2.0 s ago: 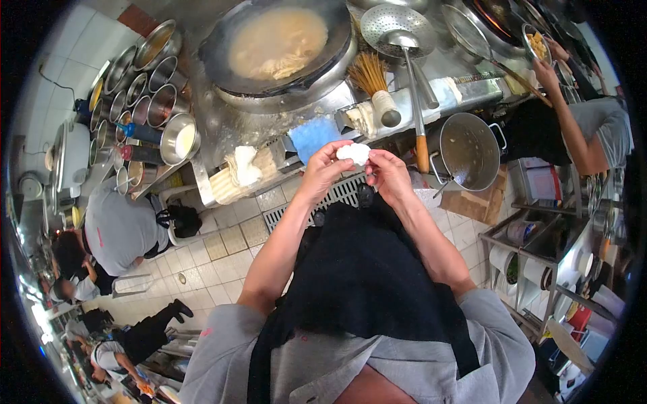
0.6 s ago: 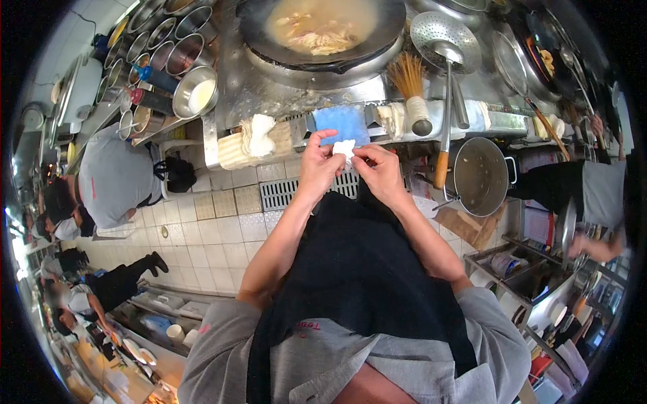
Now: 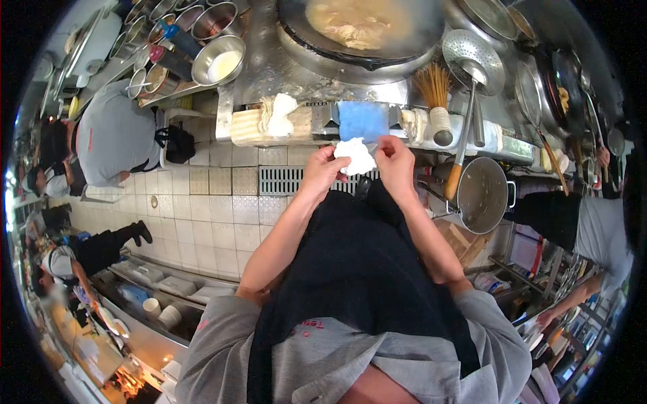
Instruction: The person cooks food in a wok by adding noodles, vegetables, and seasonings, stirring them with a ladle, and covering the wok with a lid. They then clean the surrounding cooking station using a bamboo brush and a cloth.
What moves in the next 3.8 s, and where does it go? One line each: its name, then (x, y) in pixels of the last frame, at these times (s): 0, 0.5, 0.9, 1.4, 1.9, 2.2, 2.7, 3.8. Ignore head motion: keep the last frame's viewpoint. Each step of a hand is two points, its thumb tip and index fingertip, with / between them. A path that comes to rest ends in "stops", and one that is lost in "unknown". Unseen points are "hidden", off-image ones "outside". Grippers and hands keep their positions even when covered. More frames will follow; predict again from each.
crumpled white paper tissue: (355, 157) (334, 145) (317, 99) (317, 93) (311, 133) (325, 146) (392, 112) (401, 138)
left hand: (350, 158)/(352, 155) (311, 155)/(318, 148) (292, 207)/(289, 200) (280, 230)/(278, 224) (283, 220)/(281, 212) (280, 214)/(278, 205) (292, 217)/(289, 208) (318, 203)/(317, 192)
right hand: (374, 150)/(374, 145) (345, 146)/(346, 139) (327, 100)/(327, 101) (325, 86)/(325, 87) (318, 145)/(318, 140) (333, 154)/(329, 148) (396, 109)/(400, 112) (407, 150)/(406, 142)

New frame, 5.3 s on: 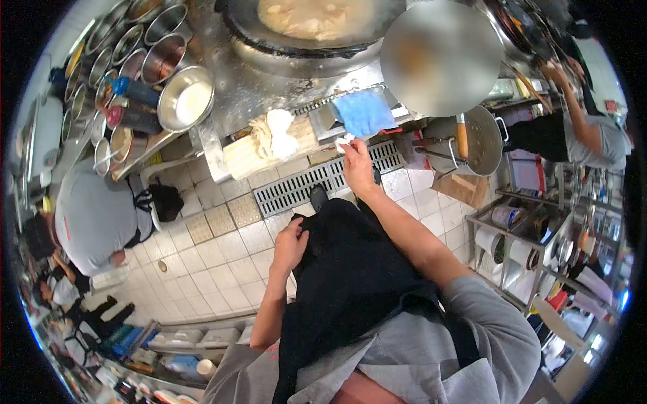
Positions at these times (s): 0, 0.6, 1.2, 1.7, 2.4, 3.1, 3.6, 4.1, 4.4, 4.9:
crumpled white paper tissue: (344, 142) (451, 227) (459, 314) (423, 343) (421, 359) (419, 383) (419, 380) outside outside outside
left hand: (307, 233)/(301, 220) (346, 219)/(345, 204) (443, 251)/(447, 241) (455, 271)/(458, 265) (473, 304)/(474, 296) (467, 312)/(467, 306) (472, 371)/(474, 368) (466, 371)/(469, 367) (461, 380)/(464, 376) outside
right hand: (348, 156)/(343, 146) (443, 233)/(448, 225) (455, 315)/(457, 315) (421, 346)/(420, 346) (418, 361)/(417, 362) (417, 385)/(416, 384) (417, 382)/(416, 382) outside outside outside

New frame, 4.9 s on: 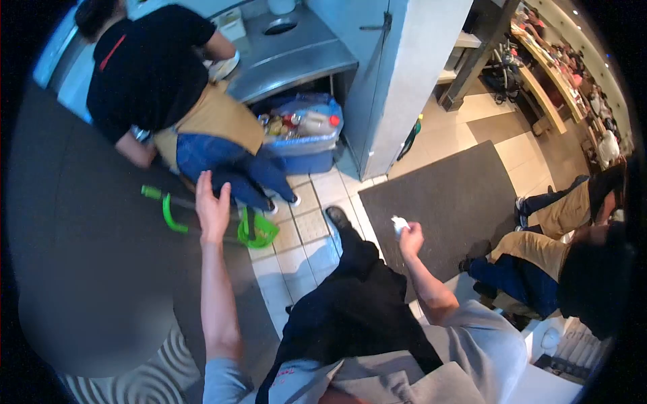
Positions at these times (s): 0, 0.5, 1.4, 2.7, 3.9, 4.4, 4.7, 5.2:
crumpled white paper tissue: (399, 224) (287, 54) hidden hidden hidden hidden hidden hidden
left hand: (226, 185)/(208, 172) (217, 100)/(202, 87) (277, 265)/(260, 262) (388, 392)/(393, 386) unknown
right hand: (406, 228)/(408, 226) (293, 51)/(296, 52) (277, 208)/(273, 206) outside outside outside outside unknown

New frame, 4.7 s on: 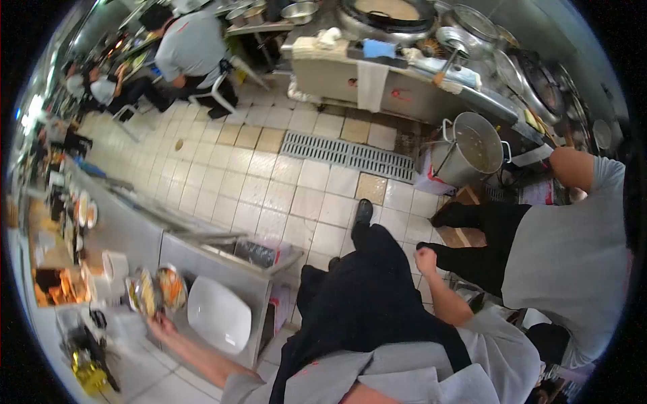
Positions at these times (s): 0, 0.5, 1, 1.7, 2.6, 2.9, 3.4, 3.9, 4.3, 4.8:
long steel ladle with wooden handle: (449, 62) (449, 61) (427, 15) (404, 7) (416, 8) (420, 6) (413, 9) (407, 13) (401, 20) hidden
steel noodle bowl: (143, 294) (143, 197) (286, 37) (322, 15) outside outside outside (293, 31) (209, 146) (183, 344)
left hand: (148, 312)/(148, 308) (145, 216)/(146, 212) (275, 32)/(273, 32) (311, 8)/(310, 10) outside outside outside (302, 21)/(302, 23) (216, 143)/(217, 145) (175, 342)/(179, 342)
right hand: (415, 252)/(418, 255) (446, 73)/(439, 79) (435, 39)/(434, 41) (412, 24)/(414, 25) (419, 24)/(420, 22) (431, 25)/(431, 21) (428, 29)/(428, 23) (425, 30)/(425, 28) (411, 37)/(414, 34) (392, 31)/(393, 34)

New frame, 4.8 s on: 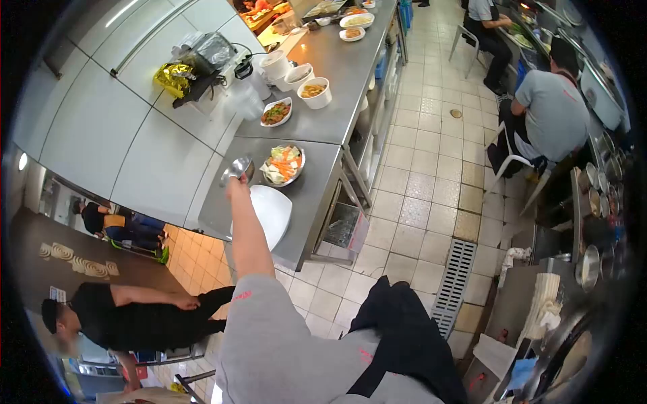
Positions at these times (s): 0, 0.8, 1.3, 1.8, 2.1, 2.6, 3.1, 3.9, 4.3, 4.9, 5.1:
steel vegetable bowl: (283, 165) (284, 165) (311, 154) (511, 206) (564, 298) hidden hidden (548, 295) (349, 172) (286, 148) (286, 148)
left hand: (232, 172)/(235, 174) (289, 167)/(289, 167) (329, 154)/(332, 155) (496, 219)/(497, 215) (550, 299)/(551, 296) unknown
right hand: (525, 397)/(523, 397) (532, 400)/(527, 403) outside outside outside outside outside outside (525, 398)/(526, 399) outside outside

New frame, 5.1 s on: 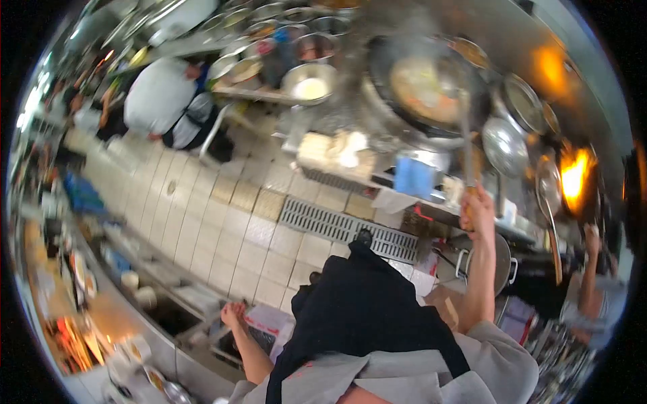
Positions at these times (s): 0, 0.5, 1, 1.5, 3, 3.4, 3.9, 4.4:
long steel ladle with wooden handle: (466, 136) (456, 119) (410, 72) (325, 21) (513, 158) (514, 152) (431, 34) outside
red-capped squeeze bottle of dark sauce: (271, 64) (271, 64) (271, 64) (271, 64) (373, 71) (379, 64) (328, 69) (258, 45)
left hand: (229, 302)/(230, 302) (272, 238)/(271, 237) (259, 181)/(260, 182) (235, 247)/(234, 248) (370, 82)/(384, 60) (372, 74)/(381, 53) (335, 77)/(330, 58) (270, 50)/(254, 44)
right hand: (467, 195)/(471, 180) (461, 179)/(463, 164) (406, 141)/(410, 126) (325, 57)/(331, 51) (494, 214)/(503, 203) (494, 219)/(502, 204) (430, 93)/(437, 80) (331, 13)/(333, 13)

